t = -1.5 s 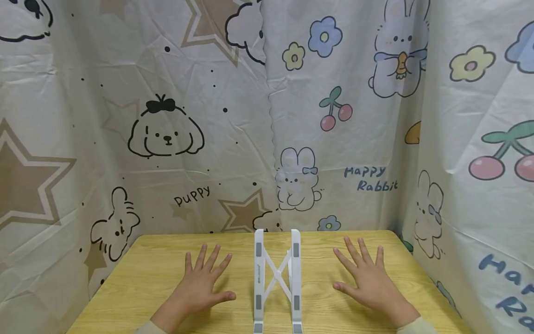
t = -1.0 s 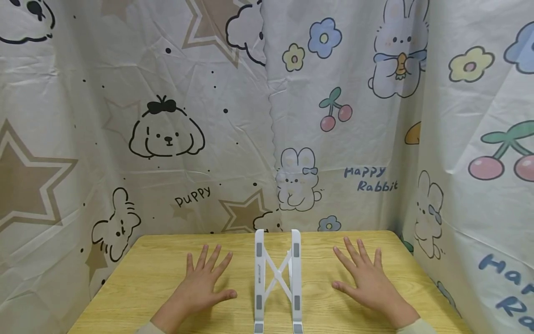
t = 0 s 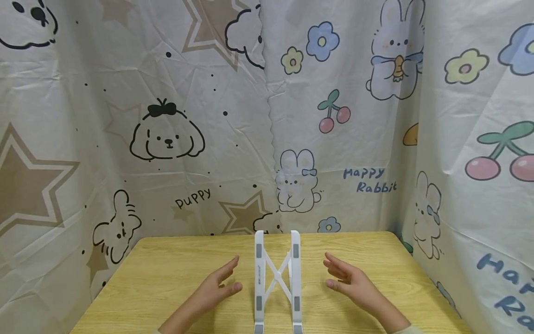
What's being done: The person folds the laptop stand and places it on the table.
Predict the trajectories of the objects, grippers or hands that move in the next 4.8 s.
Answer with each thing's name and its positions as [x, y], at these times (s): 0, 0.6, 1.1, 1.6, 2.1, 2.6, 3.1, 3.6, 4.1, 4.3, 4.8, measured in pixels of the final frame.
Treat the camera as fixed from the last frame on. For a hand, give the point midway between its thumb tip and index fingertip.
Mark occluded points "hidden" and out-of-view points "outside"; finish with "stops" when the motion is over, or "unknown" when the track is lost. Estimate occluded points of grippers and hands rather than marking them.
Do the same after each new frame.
left hand: [241, 266] [247, 274] [254, 280] [258, 283] [259, 284] [262, 280] [264, 279] [268, 277] stops
right hand: [323, 263] [312, 272] [302, 276] [297, 282] [296, 282] [293, 279] [290, 278] [286, 277] stops

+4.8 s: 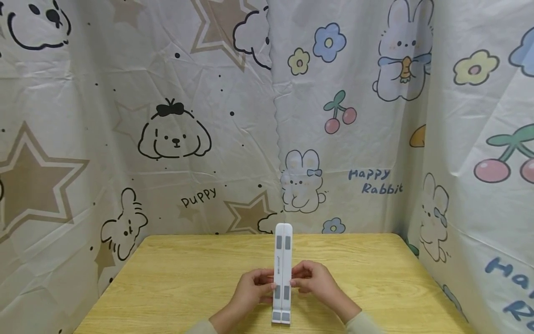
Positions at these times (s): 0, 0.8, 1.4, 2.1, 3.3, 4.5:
white foldable laptop stand: [283, 274] [283, 274] [288, 273] [292, 273] [299, 277] [302, 277]
left hand: [276, 277] [276, 301] [278, 297] [280, 296] [282, 303] [274, 284]
right hand: [289, 273] [285, 226] [291, 228] [295, 228] [308, 234] [318, 241]

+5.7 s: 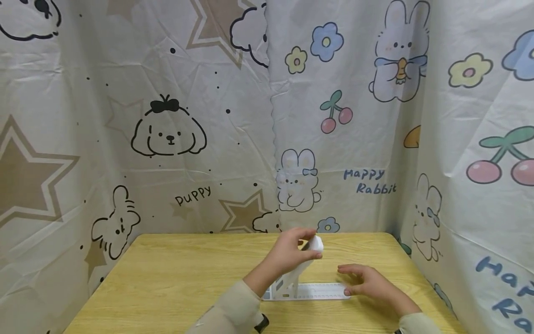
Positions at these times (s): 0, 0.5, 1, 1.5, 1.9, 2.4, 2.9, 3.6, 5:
white foldable laptop stand: [295, 278] [296, 279] [297, 277] [295, 276] [295, 274] [294, 275] [293, 275] [288, 277] [275, 278]
left hand: [318, 241] [320, 241] [317, 238] [315, 240] [312, 239] [307, 241] [305, 240] [297, 244] [275, 246]
right hand: [337, 276] [337, 285] [336, 290] [337, 290] [332, 297] [328, 296] [322, 303] [311, 308] [281, 307]

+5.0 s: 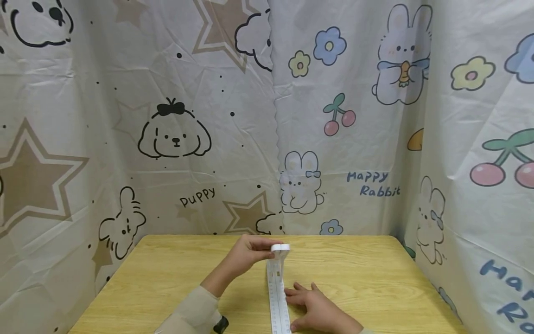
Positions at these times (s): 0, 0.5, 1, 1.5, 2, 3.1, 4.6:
left hand: [278, 247] [275, 246] [274, 246] [267, 247] [266, 268] [270, 280] [270, 266]
right hand: [284, 308] [282, 307] [281, 306] [285, 288] [282, 275] [279, 280] [279, 267]

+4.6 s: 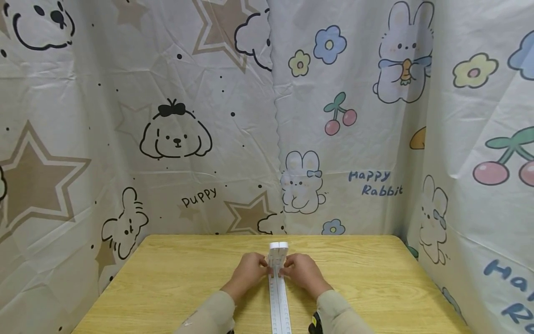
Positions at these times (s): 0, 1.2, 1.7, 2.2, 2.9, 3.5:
white foldable laptop stand: [278, 279] [278, 278] [279, 281] [279, 283] [279, 291] [279, 295]
left hand: [271, 266] [273, 260] [273, 263] [273, 267] [273, 275] [273, 280]
right hand: [280, 267] [278, 260] [280, 263] [280, 265] [280, 275] [280, 278]

